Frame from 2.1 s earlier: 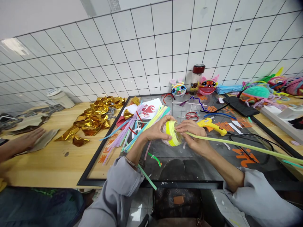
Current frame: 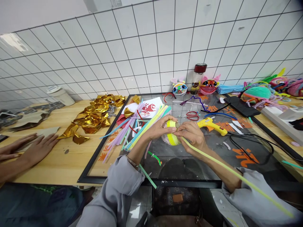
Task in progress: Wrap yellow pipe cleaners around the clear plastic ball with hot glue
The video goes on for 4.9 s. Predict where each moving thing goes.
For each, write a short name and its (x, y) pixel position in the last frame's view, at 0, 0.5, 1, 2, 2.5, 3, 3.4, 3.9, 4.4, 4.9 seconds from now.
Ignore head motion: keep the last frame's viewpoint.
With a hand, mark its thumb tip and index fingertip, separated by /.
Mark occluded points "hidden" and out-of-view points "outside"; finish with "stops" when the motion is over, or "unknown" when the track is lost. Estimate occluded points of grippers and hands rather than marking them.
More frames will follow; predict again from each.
long yellow pipe cleaner: (232, 171) (195, 175) (194, 171) stops
left hand: (178, 129)/(176, 122) (176, 132)/(176, 124) (177, 132)/(176, 124) (178, 133)/(177, 114) (177, 133)/(175, 110) stops
right hand: (179, 134)/(172, 135) (187, 130)/(175, 126) (185, 130)/(173, 124) (185, 130)/(175, 125) (185, 130)/(175, 124) (184, 130)/(173, 128) (184, 129)/(174, 123) (182, 128)/(173, 125) (181, 129)/(172, 124) (183, 125)/(175, 119)

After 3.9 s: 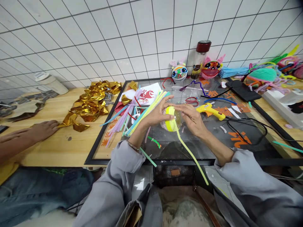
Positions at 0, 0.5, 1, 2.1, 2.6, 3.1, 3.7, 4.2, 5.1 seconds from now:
long yellow pipe cleaner: (189, 151) (190, 151) (191, 151) (189, 150) (190, 149) (192, 147) (199, 148) (199, 145) (211, 149)
left hand: (176, 119)/(175, 97) (175, 118)/(174, 97) (176, 117)/(173, 97) (175, 116)/(173, 97) (174, 115)/(172, 99) (175, 112)/(173, 108) (175, 110)/(173, 108) (176, 131)/(176, 107) (177, 126)/(177, 106)
right hand: (181, 113)/(172, 110) (179, 114)/(170, 110) (182, 110)/(174, 104) (179, 113)/(171, 106) (177, 116)/(169, 112) (180, 111)/(178, 99) (179, 112)/(176, 100) (181, 111)/(176, 100) (182, 113)/(179, 100)

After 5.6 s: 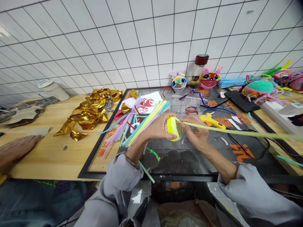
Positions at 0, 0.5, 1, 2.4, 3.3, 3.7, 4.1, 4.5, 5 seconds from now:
long yellow pipe cleaner: (239, 132) (209, 163) (198, 169) (172, 160) (168, 170) (159, 172) (163, 173) stops
yellow hot glue gun: (211, 120) (211, 120) (211, 120) (213, 103) (196, 111) stops
left hand: (176, 138)/(177, 118) (176, 137)/(176, 118) (178, 137)/(176, 117) (171, 130)/(171, 114) (175, 136)/(174, 118) stops
right hand: (183, 125)/(179, 124) (180, 128)/(176, 127) (179, 130)/(175, 127) (209, 111)/(213, 109) (195, 117)/(199, 114) (195, 117)/(199, 114) (195, 117)/(200, 115) stops

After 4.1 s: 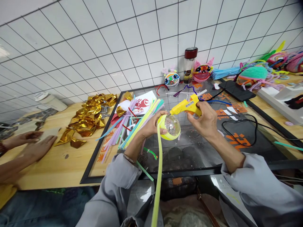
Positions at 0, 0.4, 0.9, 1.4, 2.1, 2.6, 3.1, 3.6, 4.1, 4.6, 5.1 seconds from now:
long yellow pipe cleaner: (160, 170) (162, 170) (162, 170) (164, 170) (163, 171) (163, 171) (164, 171) (165, 171) (164, 172) (168, 172) (168, 171)

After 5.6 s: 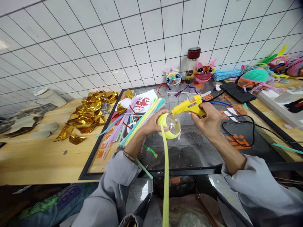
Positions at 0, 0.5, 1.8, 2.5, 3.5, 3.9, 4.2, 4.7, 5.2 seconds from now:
clear plastic ball with yellow bands: (170, 126) (169, 125) (166, 123) (161, 121) (163, 122) stops
long yellow pipe cleaner: (167, 170) (175, 164) (179, 163) (196, 152) (211, 145) stops
yellow hot glue gun: (190, 106) (189, 107) (199, 113) stops
right hand: (193, 112)/(196, 112) (192, 113)/(196, 113) (199, 117)/(203, 116) (165, 126)/(161, 118) (174, 121)/(169, 122) (172, 123)/(167, 123) (171, 123)/(166, 123) stops

